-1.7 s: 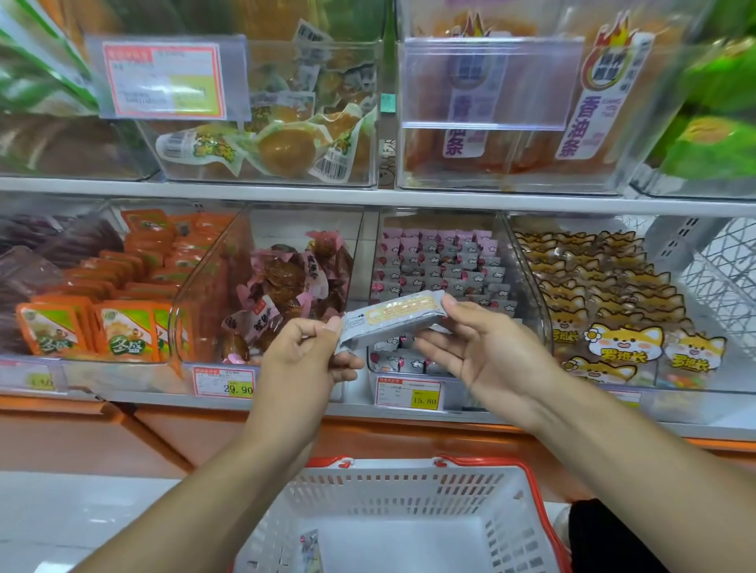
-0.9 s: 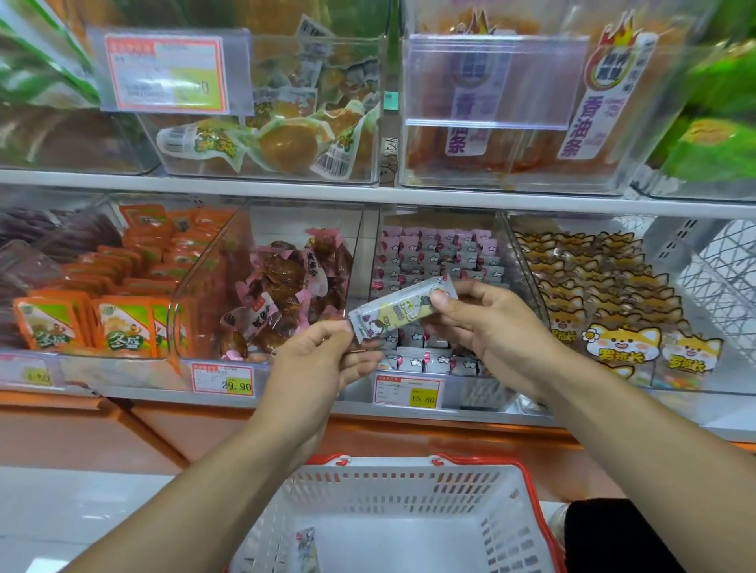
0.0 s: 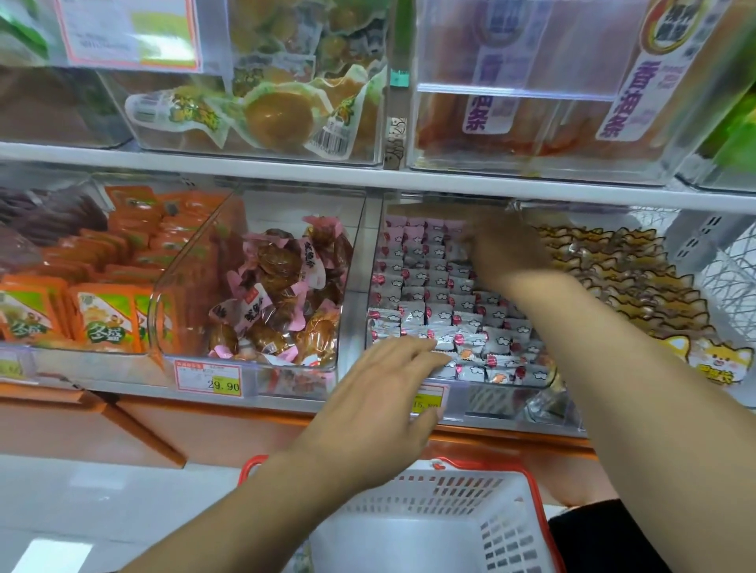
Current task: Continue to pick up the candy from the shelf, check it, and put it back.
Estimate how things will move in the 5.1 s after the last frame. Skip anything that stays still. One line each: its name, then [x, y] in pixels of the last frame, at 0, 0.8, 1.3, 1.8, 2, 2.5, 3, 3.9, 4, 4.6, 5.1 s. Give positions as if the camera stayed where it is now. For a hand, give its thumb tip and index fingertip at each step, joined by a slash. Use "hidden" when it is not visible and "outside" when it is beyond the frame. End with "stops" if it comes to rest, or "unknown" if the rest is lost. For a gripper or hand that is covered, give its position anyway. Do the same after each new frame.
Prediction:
grey and yellow wrapped candy bar: hidden [497, 220] [412, 296] [402, 307] [401, 316] [409, 298] [393, 321] [411, 303] [416, 298] [501, 234] hidden
left hand: [452, 404]/[459, 343] [439, 390]/[453, 346] [356, 305]/[378, 312] [333, 318]/[347, 352] [328, 321]/[328, 355] [359, 317]/[364, 318] [337, 326]/[371, 334] [361, 326]/[370, 340] [368, 323]/[375, 343] [467, 373]/[469, 328] [459, 376]/[450, 312]
right hand: [483, 246]/[462, 242] [540, 201]/[536, 201] [470, 305]/[455, 303] [461, 302]/[459, 301] [424, 343]/[431, 289] [469, 274]/[430, 293] [438, 328]/[431, 271] [462, 281]/[450, 283] [470, 268]/[461, 271] [493, 236]/[488, 227] [517, 258]/[503, 244]

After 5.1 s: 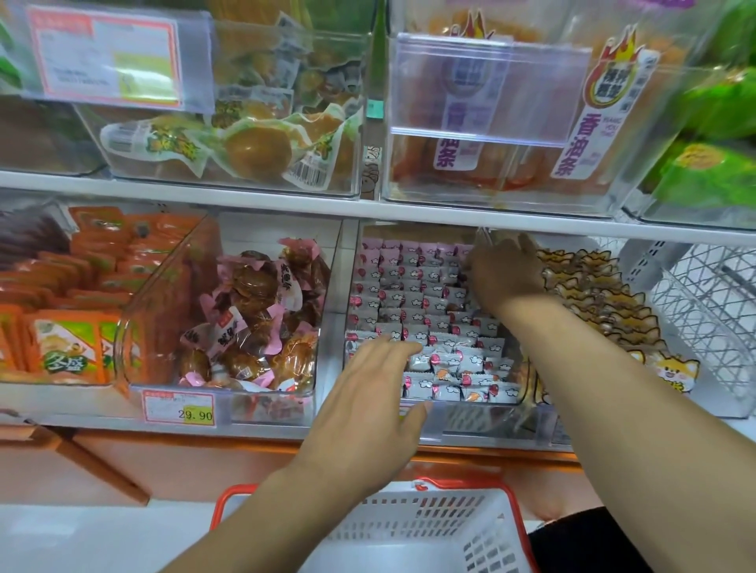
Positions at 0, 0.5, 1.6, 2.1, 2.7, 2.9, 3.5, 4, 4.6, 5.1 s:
grey and yellow wrapped candy bar: hidden [481, 251] [388, 356] [384, 360] [365, 347] [390, 322] [480, 255] [486, 265] hidden hidden
left hand: [436, 396]/[426, 334] [428, 384]/[423, 335] [328, 355]/[325, 367] [319, 361]/[331, 368] [303, 349]/[324, 346] [329, 332]/[344, 343] [447, 388]/[438, 341] [448, 391]/[437, 344] [452, 396]/[444, 349] [429, 385]/[429, 337]
right hand: [488, 279]/[474, 265] [515, 247]/[509, 253] [404, 380]/[408, 327] [421, 327]/[393, 347] [397, 374]/[398, 310] [418, 341]/[422, 303] [489, 264]/[483, 245] [478, 273]/[475, 254] [489, 265]/[478, 251] [527, 225]/[517, 234]

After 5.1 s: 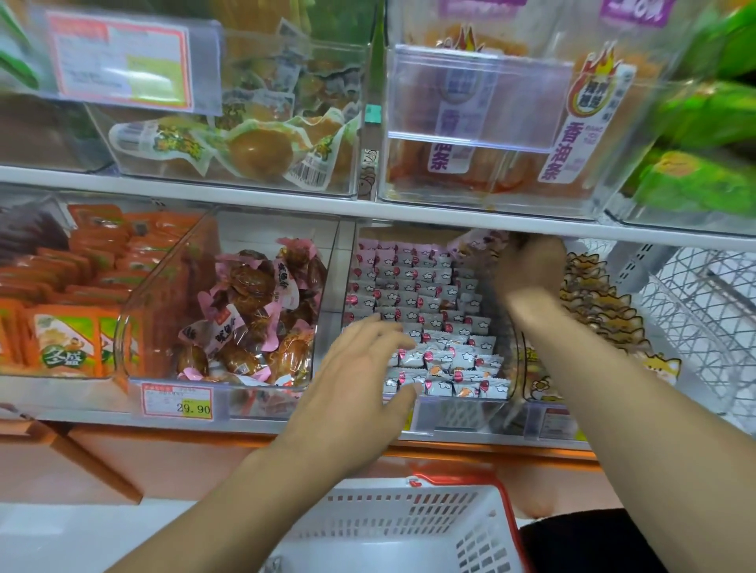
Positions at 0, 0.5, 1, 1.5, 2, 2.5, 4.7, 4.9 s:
pink wrapped candy bar: [475, 243] [392, 327] [375, 344] [373, 338] [357, 340] [384, 337] hidden hidden
left hand: [422, 379]/[423, 333] [320, 335]/[336, 333] [310, 355]/[316, 369] [321, 343]/[315, 331] [287, 331]/[301, 347] [322, 323]/[324, 313] [419, 406]/[424, 352] [375, 345]/[356, 315]
right hand: [517, 228]/[508, 236] [446, 322]/[440, 323] [434, 334]/[433, 333] [410, 342]/[405, 328] [411, 348]/[385, 350] [428, 325]/[415, 316] unknown

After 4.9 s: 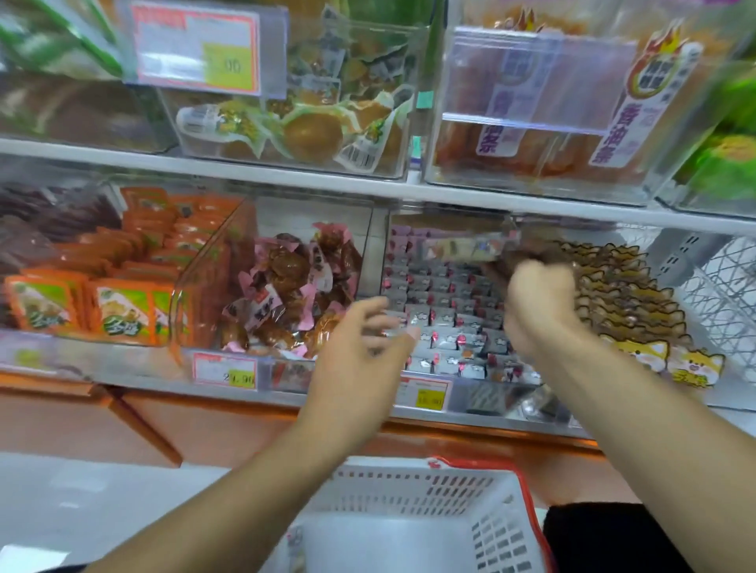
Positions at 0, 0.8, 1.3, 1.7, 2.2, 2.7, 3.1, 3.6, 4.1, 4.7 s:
grey and yellow wrapped candy bar: [467, 247] [404, 328] [406, 339] [406, 330] [405, 327] [467, 279] [491, 230] hidden hidden hidden
left hand: [414, 325]/[393, 296] [341, 324]/[346, 341] [342, 335]/[349, 321] [370, 329]/[365, 333] [358, 314]/[377, 325] [408, 334]/[399, 347] [455, 394]/[459, 348] [464, 400]/[470, 355] [461, 390]/[462, 354] [381, 313]/[374, 303]
right hand: [504, 258]/[505, 242] [458, 323]/[456, 324] [426, 357]/[431, 321] [430, 359]/[428, 310] [446, 342]/[435, 303] [478, 278]/[488, 265] [499, 236]/[496, 241] [494, 252]/[475, 227] [475, 255]/[459, 252] [469, 290]/[463, 289]

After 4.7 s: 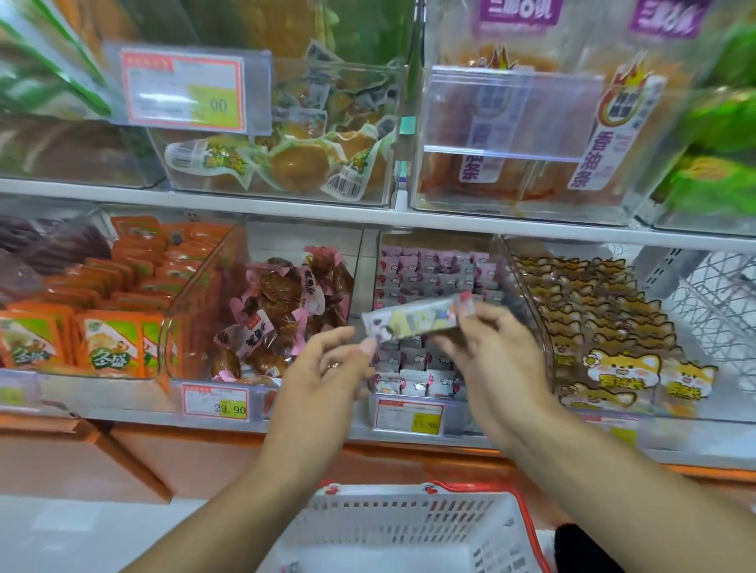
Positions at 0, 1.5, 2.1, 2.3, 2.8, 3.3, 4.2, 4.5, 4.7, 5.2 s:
grey and yellow wrapped candy bar: [417, 318] [411, 353] [407, 365] [411, 351] [419, 340] [466, 245] hidden hidden hidden hidden
left hand: [372, 339]/[365, 328] [354, 349]/[369, 359] [345, 361]/[358, 376] [369, 361]/[366, 353] [370, 348]/[373, 356] [448, 421]/[453, 368] [443, 424]/[457, 373] [440, 420]/[460, 386] [431, 423]/[444, 388] [370, 344]/[357, 321]
right hand: [460, 311]/[454, 310] [434, 373]/[426, 329] [441, 380]/[431, 337] [453, 352]/[439, 330] [462, 329]/[452, 323] [499, 248]/[496, 243] [453, 265]/[442, 259] [443, 277]/[429, 264] [442, 267]/[426, 270] [459, 275]/[453, 267]

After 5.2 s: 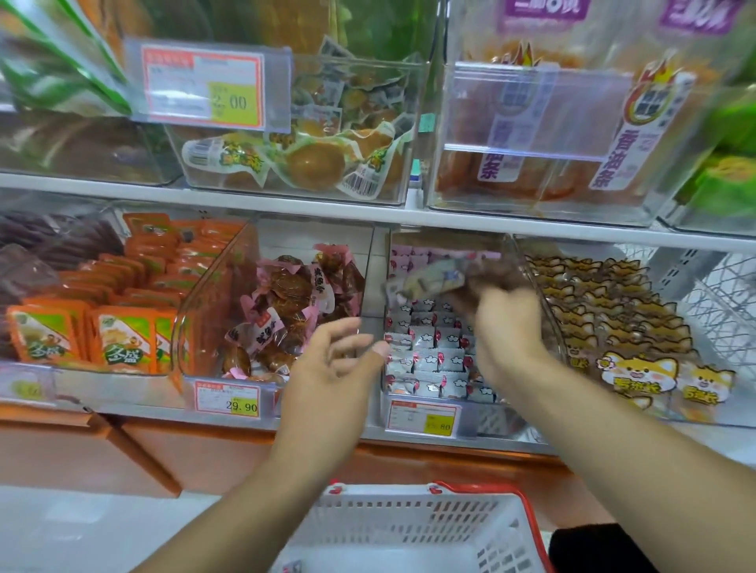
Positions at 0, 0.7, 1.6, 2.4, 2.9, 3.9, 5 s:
grey and yellow wrapped candy bar: [432, 280] [402, 348] [417, 355] [421, 339] [481, 256] hidden hidden
left hand: [383, 344]/[370, 321] [344, 337]/[352, 349] [365, 336]/[383, 344] [366, 344]/[370, 350] [453, 413]/[457, 360] [467, 447]/[471, 371] [380, 335]/[380, 324]
right hand: [472, 276]/[466, 267] [445, 360]/[450, 323] [433, 383]/[438, 325] [468, 323]/[451, 326] [488, 267]/[501, 245] [456, 265]/[443, 260] [470, 307]/[462, 300]

